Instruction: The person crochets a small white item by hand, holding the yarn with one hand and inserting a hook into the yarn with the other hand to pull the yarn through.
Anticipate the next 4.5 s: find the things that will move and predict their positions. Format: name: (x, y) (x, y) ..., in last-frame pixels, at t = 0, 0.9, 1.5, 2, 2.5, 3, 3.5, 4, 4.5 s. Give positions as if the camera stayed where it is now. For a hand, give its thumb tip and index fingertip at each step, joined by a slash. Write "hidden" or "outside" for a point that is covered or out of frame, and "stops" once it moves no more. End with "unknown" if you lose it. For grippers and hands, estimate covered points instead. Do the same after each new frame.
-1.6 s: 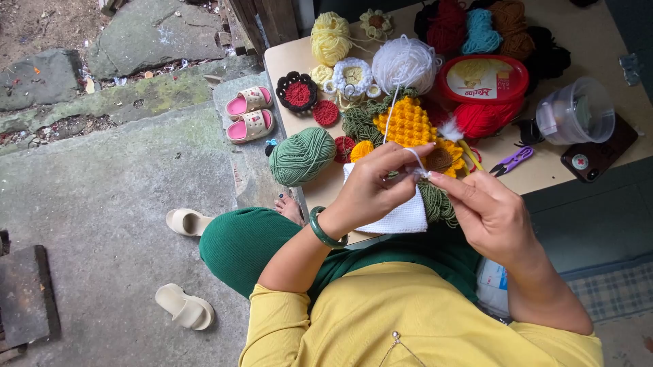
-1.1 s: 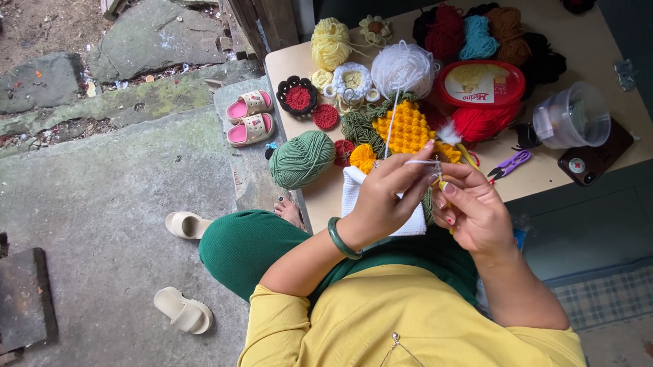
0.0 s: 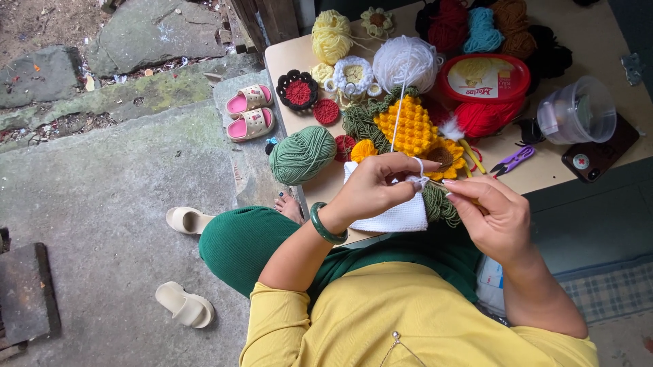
yellow-handled crochet hook: (445, 188) (432, 176) (452, 184) (436, 180) (437, 177) (449, 182) (452, 184) (442, 186) (441, 163)
left hand: (421, 184)/(436, 172) (408, 183)/(419, 155) (407, 180)/(422, 157) (413, 178)/(426, 163) (426, 171)/(427, 146) (406, 176)/(419, 147) (411, 177)/(428, 151) (416, 181)/(428, 157) (408, 183)/(418, 131)
right hand: (450, 194)/(447, 185) (438, 182)/(427, 165) (458, 187)/(431, 175) (437, 188)/(428, 172) (439, 182)/(435, 168) (451, 186)/(424, 172) (452, 190)/(427, 176) (444, 190)/(430, 168) (456, 180)/(437, 158)

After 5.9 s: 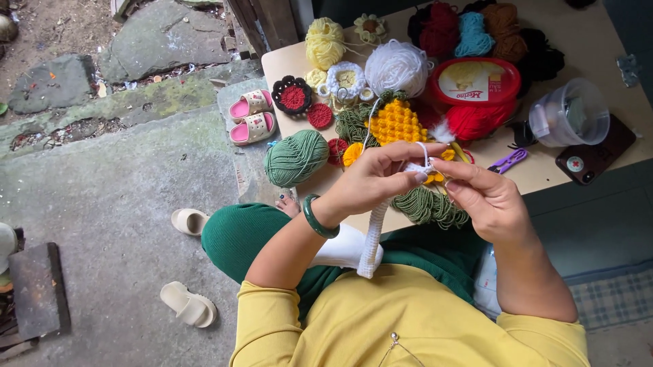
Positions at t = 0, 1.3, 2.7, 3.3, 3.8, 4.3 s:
white crocheted piece with strap: (369, 238) (357, 238) (355, 243) (357, 246) (360, 252) (362, 239)
yellow-handled crochet hook: (446, 180) (425, 182) (431, 190) (421, 187) (424, 193) (426, 186)
left hand: (427, 176)/(443, 145) (396, 181)/(407, 160) (401, 189)/(413, 155) (399, 182)/(409, 157) (412, 185)/(418, 165) (407, 193)/(408, 148)
right hand: (447, 186)/(433, 164) (434, 185)/(425, 183) (443, 197)/(419, 185) (425, 196)/(409, 182) (428, 196)/(422, 180) (437, 191)/(416, 177)

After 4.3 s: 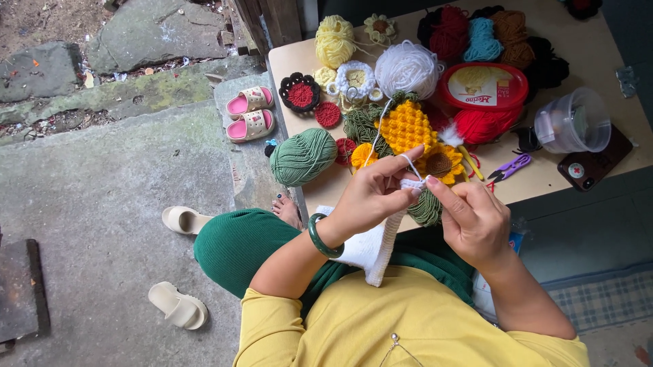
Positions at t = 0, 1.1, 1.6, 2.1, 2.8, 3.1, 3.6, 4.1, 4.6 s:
white crocheted piece with strap: (373, 242) (371, 244) (368, 243) (374, 243) (373, 251) (374, 253) (377, 254) (385, 255) (374, 246)
yellow-handled crochet hook: (439, 190) (444, 196) (446, 205) (452, 200) (458, 204) (453, 200) (438, 198) (440, 199) (456, 202)
left hand: (420, 197)/(421, 152) (417, 192)/(427, 157) (408, 197)/(432, 176) (423, 200)/(435, 168) (421, 196)/(432, 170) (417, 193)/(429, 171) (425, 193)/(428, 162) (433, 192)/(432, 161) (411, 191)/(420, 166)
right hand: (449, 195)/(429, 181) (441, 197)/(441, 187) (450, 210)/(445, 207) (454, 206)/(444, 186) (456, 211)/(434, 199) (451, 207)/(432, 194) (439, 205)/(430, 189) (444, 205)/(440, 188) (454, 204)/(429, 189)

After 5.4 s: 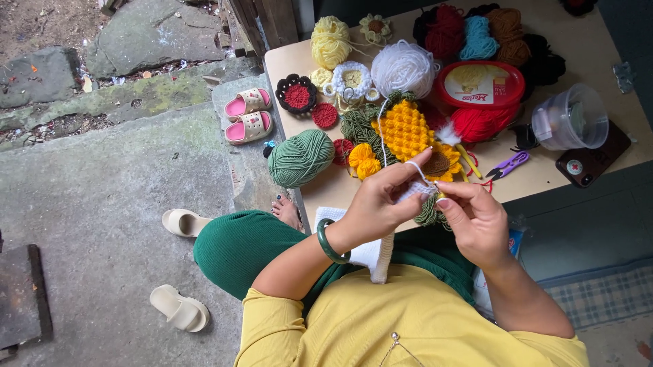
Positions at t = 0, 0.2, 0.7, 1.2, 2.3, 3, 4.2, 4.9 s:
yellow-handled crochet hook: (441, 197) (442, 200) (442, 205) (447, 212) (432, 197) (435, 194) (443, 201) (442, 213)
left hand: (423, 197)/(427, 158) (419, 198)/(427, 161) (409, 203)/(434, 175) (422, 205)/(442, 169) (417, 189)/(427, 163) (422, 192)/(422, 148) (419, 202)/(430, 164) (428, 208)/(439, 187)
right hand: (443, 198)/(441, 185) (443, 200)/(440, 190) (449, 209)/(443, 205) (448, 218)/(438, 199) (434, 203)/(423, 190) (440, 199)/(432, 184) (443, 201)/(440, 189) (442, 214)/(433, 195)

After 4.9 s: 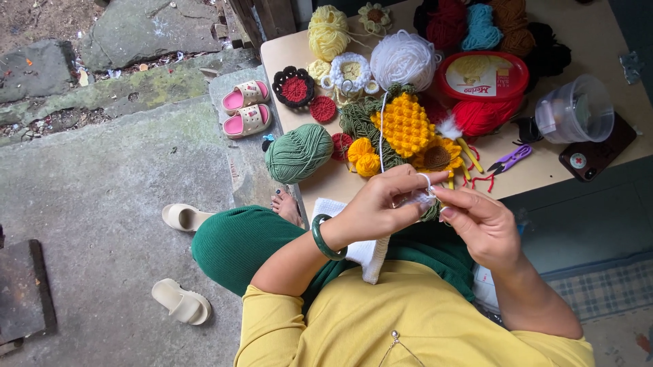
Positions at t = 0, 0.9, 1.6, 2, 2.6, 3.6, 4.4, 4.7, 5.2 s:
white crocheted piece with strap: (367, 248) (374, 254) (377, 255) (382, 243) (383, 244) (381, 241) (382, 252) stops
yellow-handled crochet hook: (443, 208) (437, 193) (435, 189) (436, 192) (432, 191) (430, 194) (436, 194) (435, 195) (436, 200)
left hand: (428, 204)/(440, 182) (416, 190)/(428, 170) (423, 188)/(433, 174) (430, 186)/(426, 148) (427, 182)/(422, 143) (422, 187)/(415, 148) (417, 190)/(430, 167) (421, 190)/(437, 178) (423, 189)/(428, 162)
right hand: (443, 208)/(434, 189) (447, 201)/(429, 189) (438, 196)/(430, 177) (437, 196)/(435, 179) (433, 198)/(431, 175) (432, 199)/(430, 174) (440, 205)/(431, 184) (439, 204)/(431, 184) (435, 209)/(432, 184)

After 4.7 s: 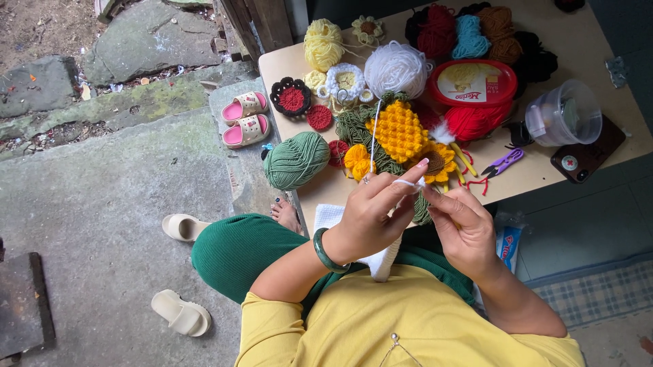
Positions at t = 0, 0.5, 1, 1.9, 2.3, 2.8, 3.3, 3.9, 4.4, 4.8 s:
white crocheted piece with strap: (377, 257) (379, 256) (379, 256) (371, 245) (372, 244) (369, 253) (369, 243) (363, 241) (362, 247) (362, 253)
yellow-handled crochet hook: (428, 199) (430, 204) (433, 201) (430, 197) (443, 207) (437, 207) (438, 198) (439, 207) stops
left hand: (414, 194)/(428, 182) (416, 193)/(419, 166) (425, 194)/(428, 165) (408, 192)/(417, 157) (420, 199)/(433, 169) (413, 200)/(435, 170) (422, 202)/(427, 155) (407, 205)/(432, 178) (420, 209)/(435, 178) (410, 203)/(434, 176)
right hand: (433, 207)/(424, 188) (430, 212)/(426, 188) (437, 208)/(434, 188) (439, 208)/(421, 191) (448, 212)/(433, 189) (441, 212)/(430, 191) (436, 204)/(438, 182) (445, 212)/(441, 210) (443, 211)/(435, 193) (457, 214)/(430, 199)

